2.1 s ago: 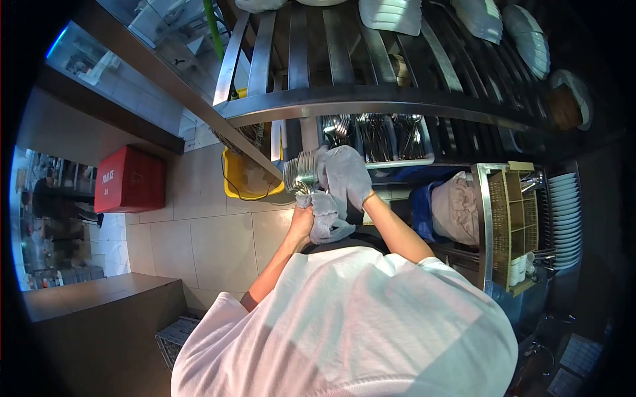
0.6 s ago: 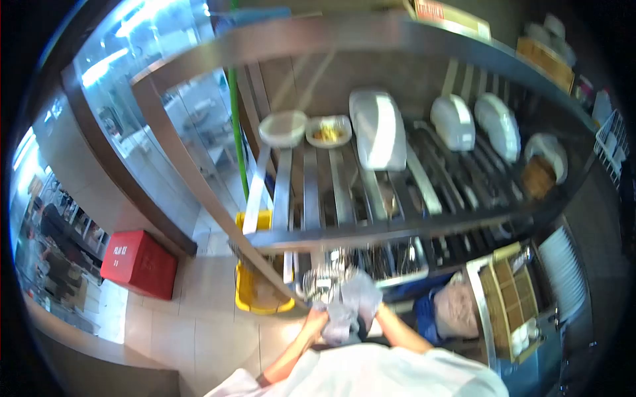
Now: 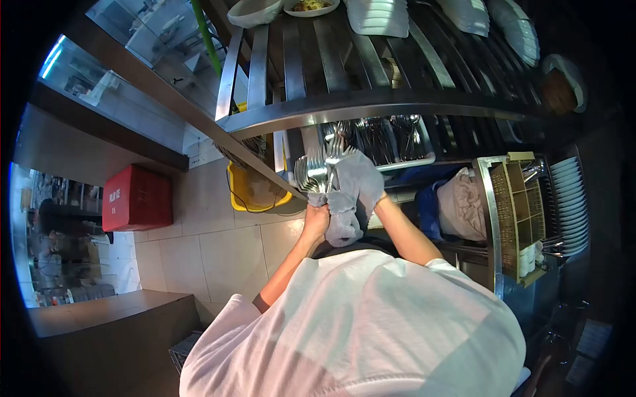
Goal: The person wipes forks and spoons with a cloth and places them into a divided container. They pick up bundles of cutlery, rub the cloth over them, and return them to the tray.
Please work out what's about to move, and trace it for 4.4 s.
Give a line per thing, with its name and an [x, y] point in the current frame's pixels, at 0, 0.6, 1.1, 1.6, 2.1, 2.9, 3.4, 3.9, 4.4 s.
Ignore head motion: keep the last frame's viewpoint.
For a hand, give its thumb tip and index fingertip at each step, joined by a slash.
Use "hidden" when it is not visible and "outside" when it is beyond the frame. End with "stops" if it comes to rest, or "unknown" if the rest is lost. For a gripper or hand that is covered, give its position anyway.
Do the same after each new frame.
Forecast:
grey cloth: [351, 194] [347, 197] [343, 194] [346, 197] [347, 195] [365, 188] [362, 183] [330, 208] [335, 201]
bundle of metal forks: [312, 176] [306, 179] [304, 176] [302, 179] [302, 177] [300, 175] [318, 153] [307, 184] [301, 175]
left hand: [331, 199]/[335, 193] [329, 200]/[330, 192] [325, 199]/[326, 191] [325, 204]/[326, 197] [321, 197]/[322, 191] [304, 199]/[303, 196] [328, 171]/[330, 172] [319, 210]/[322, 209] [313, 198]/[317, 197]
right hand: [346, 169]/[350, 166] [341, 170]/[342, 168] [338, 165]/[341, 165] [343, 173]/[345, 170] [349, 177]/[351, 173] [381, 165]/[383, 158] [363, 169]/[368, 164] [341, 149]/[345, 150] [353, 137]/[355, 132]

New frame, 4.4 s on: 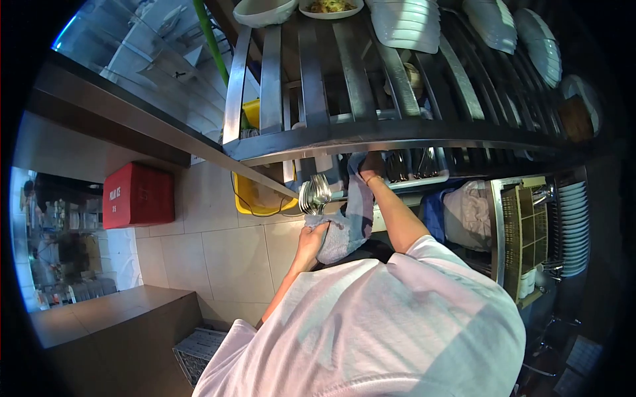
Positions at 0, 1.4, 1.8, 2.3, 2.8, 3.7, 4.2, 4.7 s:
grey cloth: [348, 220] [363, 216] [356, 226] [352, 222] [349, 217] [362, 211] [354, 226] [361, 216]
bundle of metal forks: [314, 196] [326, 194] [332, 192] [332, 191] [323, 190] [333, 194] [330, 192] [340, 196]
left hand: [327, 221]/[331, 218] [342, 220]/[347, 217] [343, 217]/[348, 216] [344, 209]/[350, 212] [336, 212]/[342, 215] [341, 223]/[344, 225] [340, 216]/[344, 221] [348, 225]/[352, 222]
right hand: [368, 150]/[370, 145] [370, 181]/[365, 174] [377, 180]/[366, 180] [351, 197]/[347, 194] [348, 191]/[340, 189] [374, 175]/[370, 177] [356, 190]/[347, 192] [363, 176]/[363, 180]

